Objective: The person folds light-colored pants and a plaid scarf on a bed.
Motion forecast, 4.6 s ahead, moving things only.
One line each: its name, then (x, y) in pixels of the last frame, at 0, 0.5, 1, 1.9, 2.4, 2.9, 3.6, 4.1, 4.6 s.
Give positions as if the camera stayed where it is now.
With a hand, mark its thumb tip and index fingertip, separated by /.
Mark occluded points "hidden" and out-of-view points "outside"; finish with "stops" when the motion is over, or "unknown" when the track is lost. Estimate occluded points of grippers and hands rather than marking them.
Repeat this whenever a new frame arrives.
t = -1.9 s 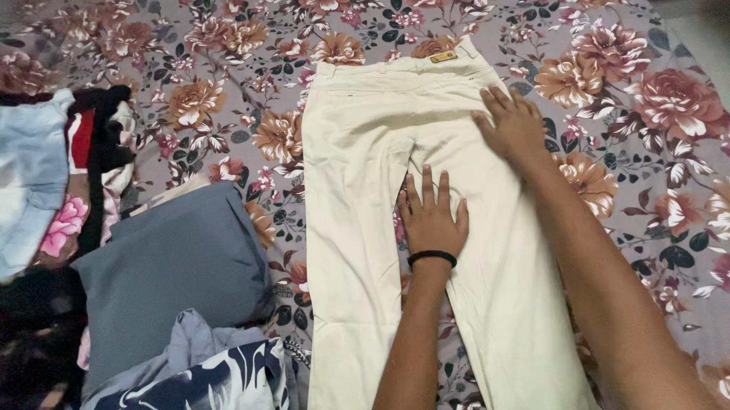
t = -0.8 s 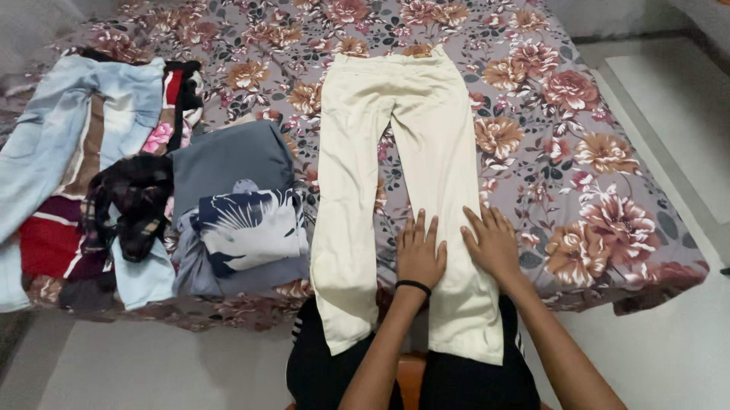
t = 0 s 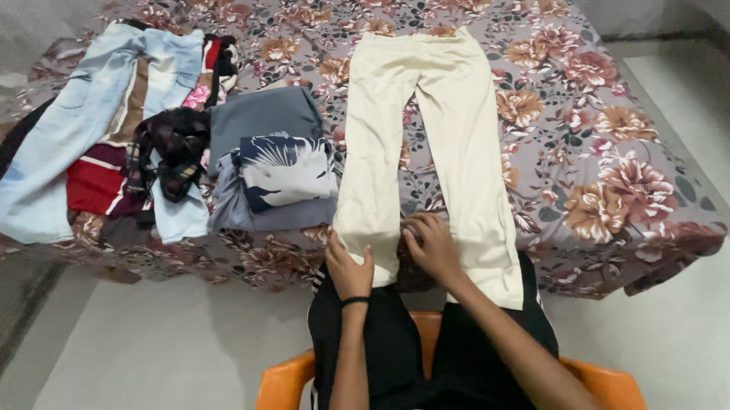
cream pants: (451, 142) (453, 138) (451, 136) (452, 142) (452, 147) (459, 143) (459, 143) (468, 140) (467, 142)
left hand: (364, 249)/(333, 233) (363, 247)/(375, 238) (356, 258)/(369, 241) (335, 285)/(344, 284) (334, 298)/(307, 284) (377, 295)/(366, 265) (450, 308)/(444, 297) (510, 298)/(494, 253) (490, 278)/(474, 251)
right hand: (405, 231)/(405, 220) (409, 246)/(399, 240) (433, 248)/(406, 238) (389, 289)/(393, 290) (391, 296)/(397, 298) (378, 292)/(370, 267) (492, 255)/(505, 236) (503, 260)/(508, 243) (486, 263)/(484, 253)

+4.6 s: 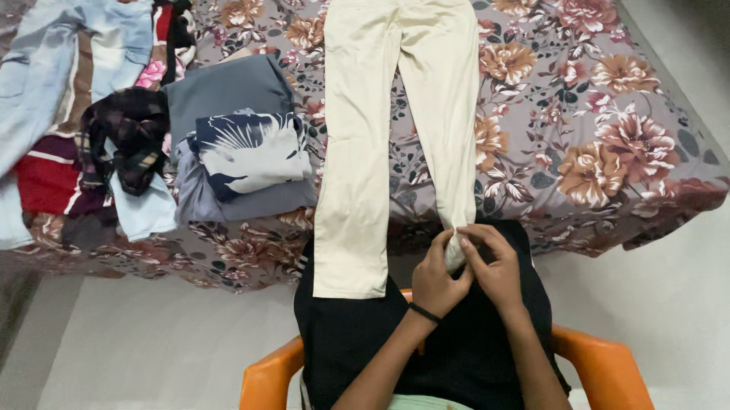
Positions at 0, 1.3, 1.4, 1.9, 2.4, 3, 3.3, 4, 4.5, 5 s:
cream pants: (436, 112) (411, 110) (410, 112) (407, 108) (400, 100) (364, 118) (349, 120) (353, 120) (353, 127) (348, 127)
left hand: (469, 257)/(450, 230) (398, 236)/(388, 237) (390, 235)/(384, 238) (385, 240)/(383, 244) (389, 241)/(390, 243) (326, 254)/(343, 255) (320, 257)/(338, 251) (306, 272)/(306, 265) (328, 263)/(312, 247) (323, 252)/(308, 234)
right hand: (464, 242)/(461, 231) (420, 135)/(431, 123) (420, 132)/(431, 123) (423, 125)/(435, 129) (423, 104)/(434, 114) (368, 106)/(377, 119) (378, 226)/(388, 209) (364, 272)/(368, 261) (372, 270)/(388, 247) (364, 263)/(379, 232)

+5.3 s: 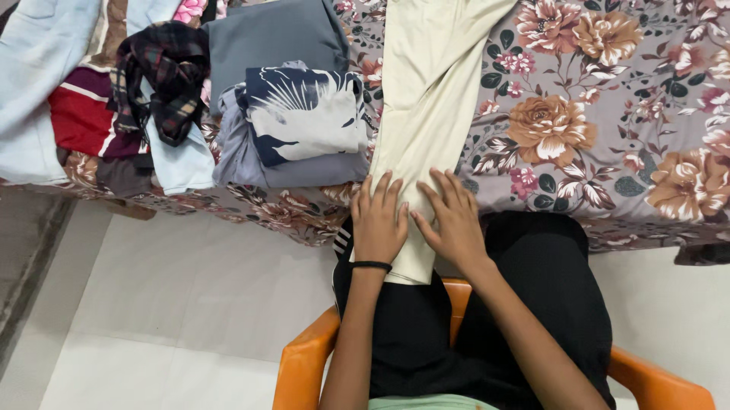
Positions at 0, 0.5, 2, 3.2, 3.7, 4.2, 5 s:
cream pants: (430, 89) (431, 83) (432, 97) (431, 96) (431, 103) stops
left hand: (404, 207)/(398, 181) (439, 120)/(436, 105) (397, 72)/(391, 74) (402, 78)/(398, 84) (404, 81)/(400, 86) (407, 83)/(402, 88) (398, 87)/(396, 91)
right hand: (416, 215)/(424, 178) (417, 214)/(424, 184) (421, 217)/(415, 197) (445, 64)/(446, 59) (463, 15)/(461, 21) (459, 7)/outside outside

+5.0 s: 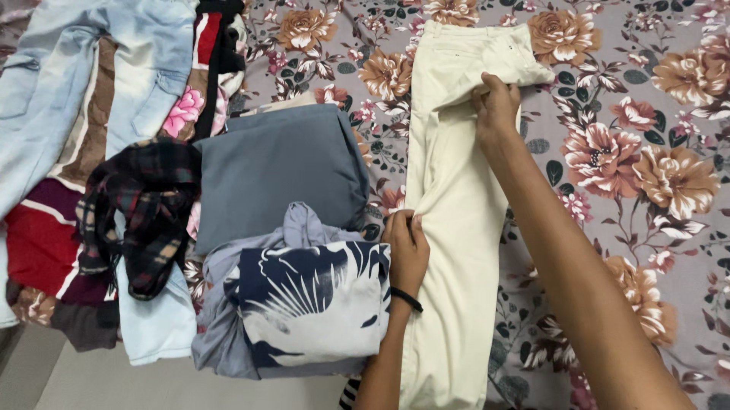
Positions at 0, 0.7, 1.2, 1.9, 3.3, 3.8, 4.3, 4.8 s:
cream pants: (460, 222) (459, 220) (456, 218) (455, 242) (490, 316) (496, 347) (502, 315) (470, 199)
left hand: (417, 217)/(415, 219) (414, 219)/(411, 220) (425, 263)/(405, 240) (397, 384)/(383, 366) outside outside outside (435, 234)/(422, 230)
right hand: (488, 77)/(501, 73) (444, 149)/(443, 136) (434, 338)/(439, 296) outside/(471, 391) outside outside outside (510, 241)/(518, 239)

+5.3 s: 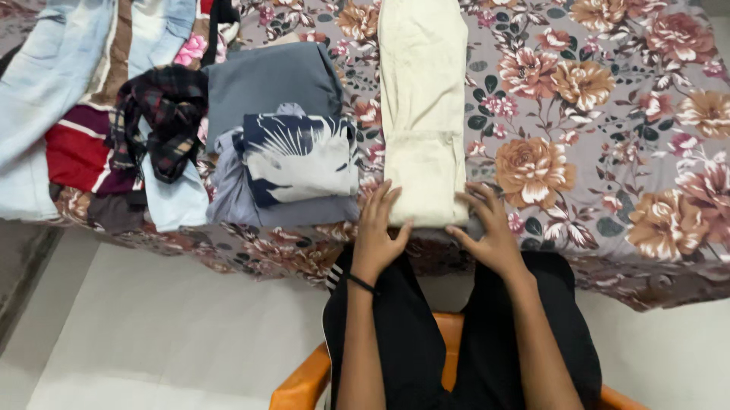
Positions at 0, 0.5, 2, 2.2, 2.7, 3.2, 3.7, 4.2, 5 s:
cream pants: (423, 116) (428, 113) (437, 122) (435, 125) (435, 128) (434, 133) (458, 211) (448, 159) (443, 163)
left hand: (410, 222)/(398, 187) (395, 215)/(397, 203) (411, 129)/(401, 141) (408, 132)/(393, 129) (417, 219)/(409, 187) (404, 222)/(406, 203) (447, 286)/(420, 261) (427, 99)/(405, 105) (418, 105)/(404, 113)
right hand: (451, 226)/(460, 194) (465, 224)/(466, 207) (467, 132)/(478, 131) (472, 138)/(480, 126) (470, 221)/(472, 193) (473, 226)/(478, 207) (529, 300)/(530, 259) (486, 105)/(484, 111) (472, 113)/(473, 122)

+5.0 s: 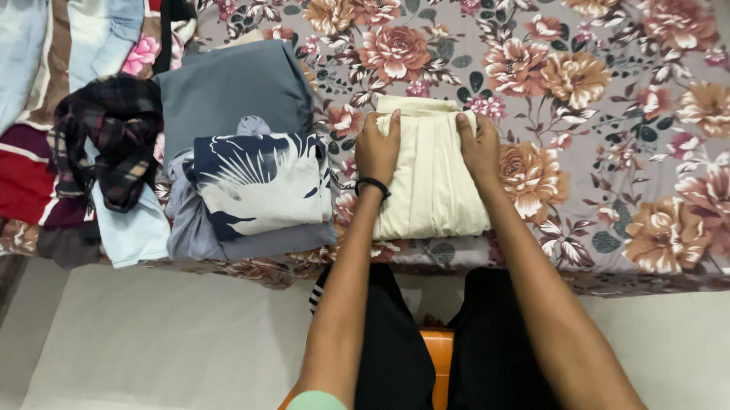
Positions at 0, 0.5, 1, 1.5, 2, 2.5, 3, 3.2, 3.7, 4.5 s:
left hand: (398, 110)/(384, 118) (398, 104)/(380, 109) (397, 101)/(380, 108) (397, 104)/(381, 109) (396, 104)/(381, 111) (409, 188)/(378, 163) (397, 233)/(391, 195) (391, 229)/(393, 195) (387, 223)/(397, 200) (391, 228)/(402, 185)
right hand: (460, 113)/(462, 122) (458, 107)/(468, 114) (455, 105)/(471, 90) (454, 114)/(462, 113) (467, 122)/(473, 122) (473, 194)/(484, 187) (473, 204)/(485, 192) stops

